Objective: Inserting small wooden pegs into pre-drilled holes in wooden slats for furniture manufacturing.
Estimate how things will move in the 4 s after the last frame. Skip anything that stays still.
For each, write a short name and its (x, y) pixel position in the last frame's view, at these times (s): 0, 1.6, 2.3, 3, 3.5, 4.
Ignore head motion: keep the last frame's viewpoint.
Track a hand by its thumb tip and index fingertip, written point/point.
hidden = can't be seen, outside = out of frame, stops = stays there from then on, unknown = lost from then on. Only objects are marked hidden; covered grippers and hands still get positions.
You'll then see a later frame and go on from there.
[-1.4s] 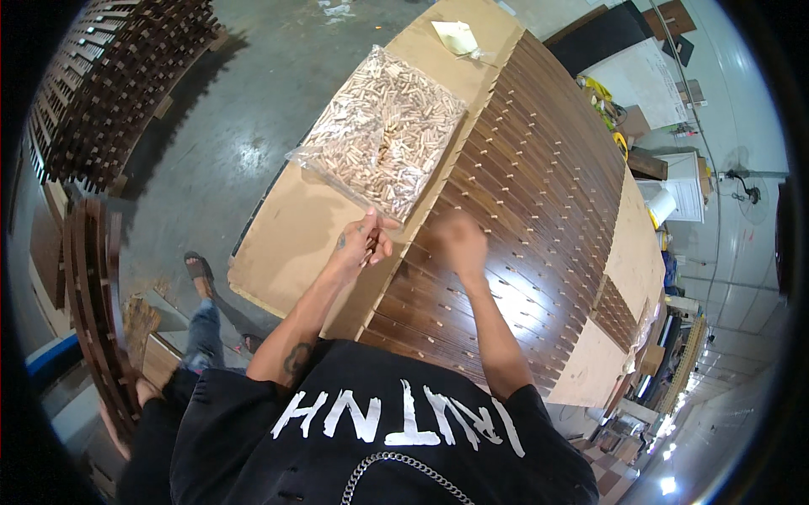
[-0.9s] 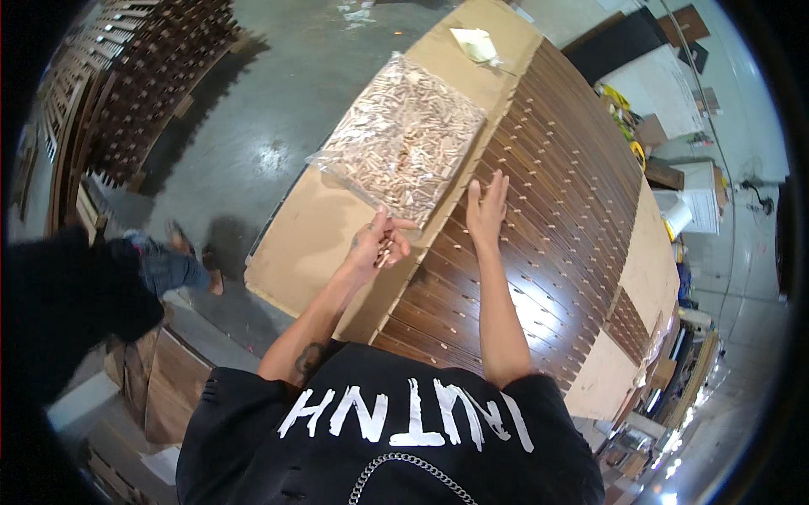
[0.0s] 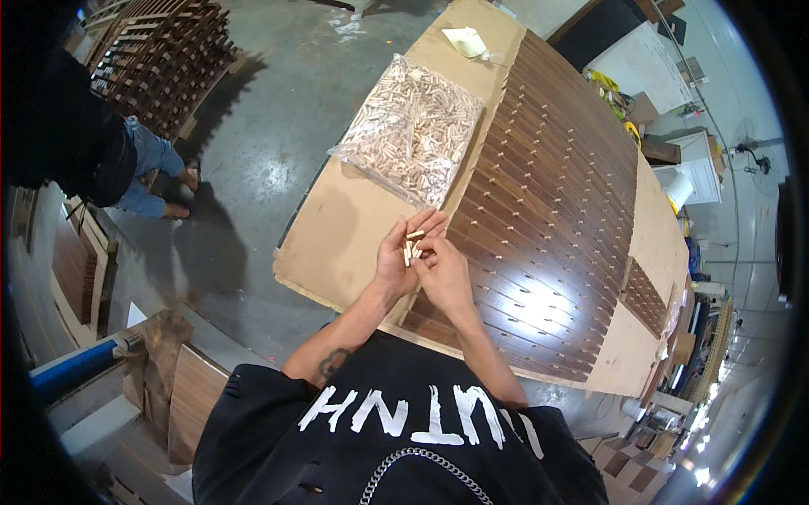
small bunch of wooden pegs: (412, 249) (404, 253) (390, 253) (433, 284) (413, 270) (430, 278)
left hand: (400, 216)/(432, 208) (401, 233)/(417, 238) (397, 247)/(400, 253) (446, 279)/(436, 294) (427, 264)/(427, 272) (436, 272)/(429, 287)
right hand: (416, 260)/(421, 245) (473, 239)/(478, 240) (468, 254)/(469, 252) (447, 284)/(443, 278) (452, 274)/(457, 278) (444, 284)/(444, 284)

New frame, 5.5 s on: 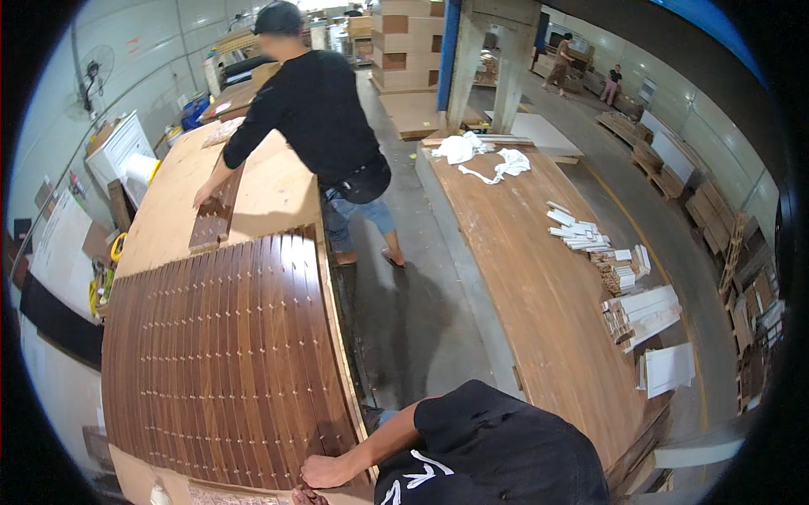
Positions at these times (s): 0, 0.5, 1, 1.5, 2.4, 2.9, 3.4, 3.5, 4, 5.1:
small bunch of wooden pegs: hidden hidden hidden hidden (360, 496) (369, 481) (363, 482) (360, 487) outside hidden
small wooden peg: hidden hidden hidden hidden hidden hidden (360, 471) (351, 460) (337, 463) hidden
left hand: (296, 491)/(304, 489) (301, 486)/(310, 487) (318, 479)/(330, 478) (377, 471)/(375, 482) (357, 495)/(345, 490) (365, 481)/(358, 477) (359, 481)/(362, 478) (355, 487)/(360, 483) outside outside
right hand: (318, 483)/(318, 477) (311, 479)/(312, 474) (321, 480)/(321, 477) (330, 443)/(331, 443) (341, 470)/(336, 467) (368, 482)/(368, 479) (361, 468)/(361, 463) (353, 460)/(350, 454) (356, 464)/(353, 461) outside

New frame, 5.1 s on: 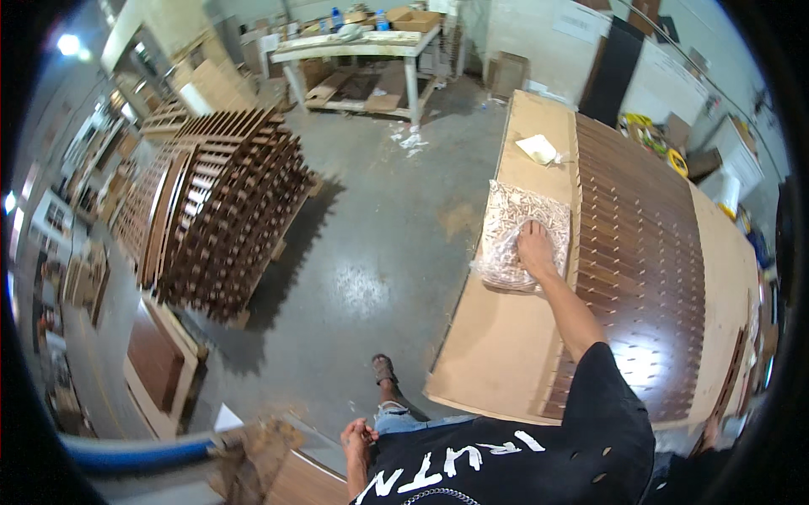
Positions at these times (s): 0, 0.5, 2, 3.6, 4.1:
handful of wooden pegs: hidden hidden (506, 74) (603, 79) (636, 110)
left hand: (359, 420)/(364, 419) (303, 245)/(306, 253) (514, 75)/(521, 81) (615, 86)/(614, 83) (647, 120)/(641, 119)
right hand: (518, 240)/(526, 227) (525, 244)/(530, 240) (514, 68)/(515, 69) (621, 73)/(618, 75) (646, 112)/(637, 111)

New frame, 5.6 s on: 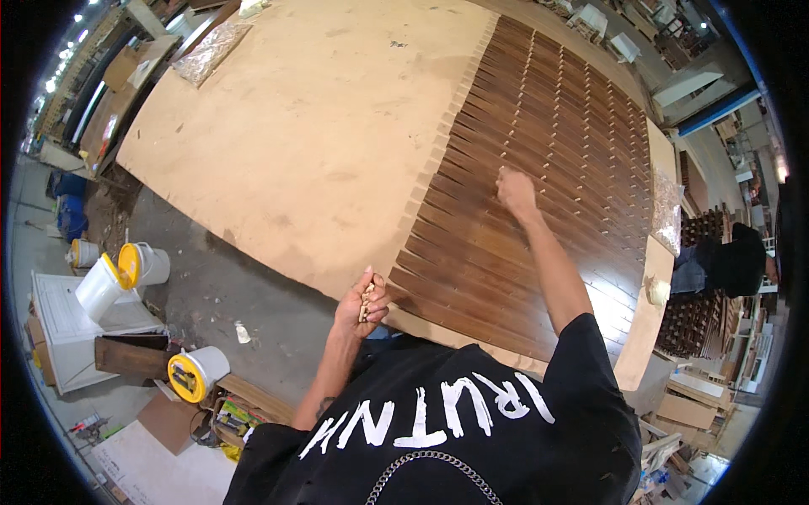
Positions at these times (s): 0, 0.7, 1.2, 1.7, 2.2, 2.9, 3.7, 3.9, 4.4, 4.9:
handful of wooden pegs: (367, 300) (359, 273) (366, 274) (391, 273) (404, 293) (404, 279) (395, 276) (392, 276) (388, 277) (402, 286)
left hand: (365, 268)/(377, 283) (362, 238)/(370, 253) (369, 240)/(378, 254) (389, 238)/(412, 248) (405, 247)/(415, 267) (406, 244)/(426, 259) (397, 242)/(416, 256) (393, 243)/(412, 256) (388, 245)/(408, 256) (401, 243)/(420, 261)
right hand: (501, 181)/(505, 181) (498, 196)/(503, 198) (491, 194)/(502, 195) (411, 247)/(414, 236) (412, 290)/(405, 279) (477, 222)/(476, 219) (493, 209)/(498, 206) (490, 212)/(494, 209) (480, 216)/(485, 204) (415, 267)/(418, 256)

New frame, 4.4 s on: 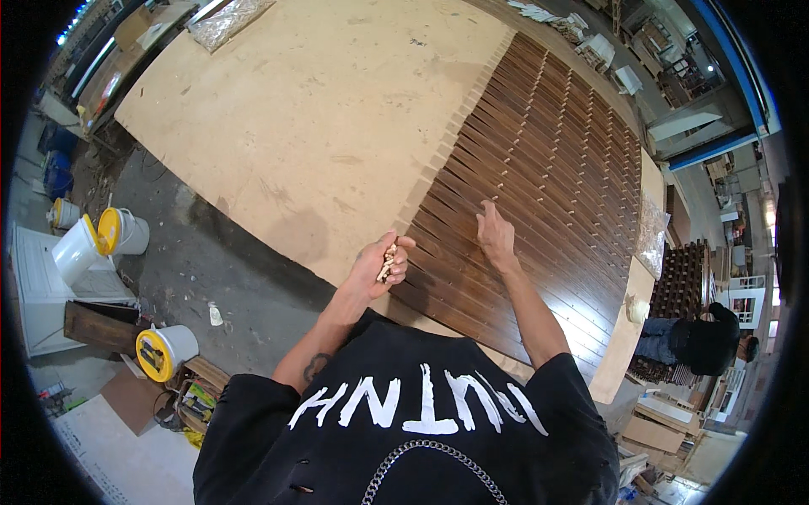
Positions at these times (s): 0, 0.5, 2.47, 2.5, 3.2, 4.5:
handful of wooden pegs: (387, 263) (401, 272) (407, 276) (405, 274) (392, 266) (405, 266)
left hand: (391, 230)/(410, 243) (405, 229)/(422, 250) (417, 239)/(438, 262) (415, 237)/(436, 259) (395, 236)/(420, 248) (399, 241)/(416, 257)
right hand: (479, 215)/(485, 204) (417, 253)/(420, 244) (465, 249)/(463, 252) (471, 249)/(472, 251) (452, 254)/(462, 248) (411, 289)/(414, 275)

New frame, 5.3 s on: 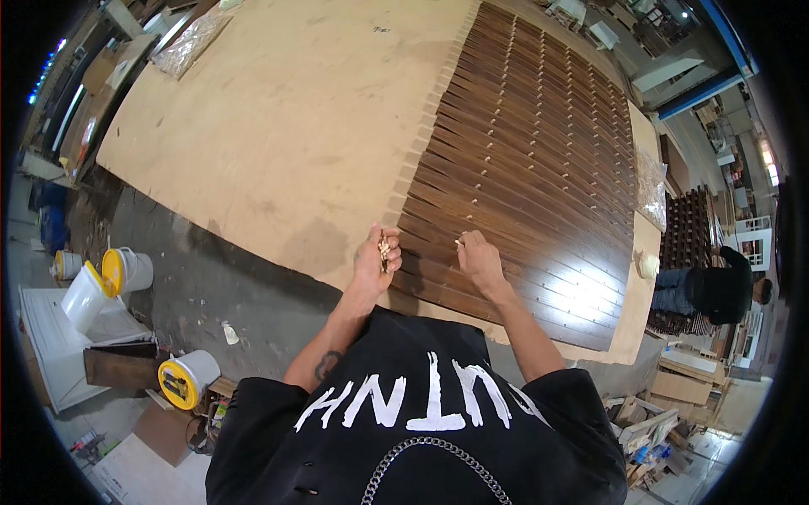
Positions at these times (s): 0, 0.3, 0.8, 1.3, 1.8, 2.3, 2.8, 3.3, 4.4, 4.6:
handful of wooden pegs: (384, 252) (386, 253) (382, 254) (403, 258) (408, 262) (408, 255) (407, 259) (394, 254) stops
few wooden pegs: hidden hidden hidden hidden hidden hidden (432, 243) (451, 279) hidden hidden
left hand: (373, 223)/(392, 234) (376, 224)/(395, 234) (373, 225)/(393, 235) (398, 225)/(423, 236) (403, 229)/(429, 239) (400, 234)/(424, 243) (402, 230)/(420, 241) (391, 227)/(407, 239) stops
right hand: (460, 247)/(465, 245) (461, 253)/(465, 251) (460, 263)/(460, 264) (453, 270)/(453, 262) (439, 263)/(442, 246) (411, 286)/(405, 272) (437, 249)/(438, 243) (452, 280)/(458, 277) (436, 303)/(444, 302) (437, 298)/(447, 286)

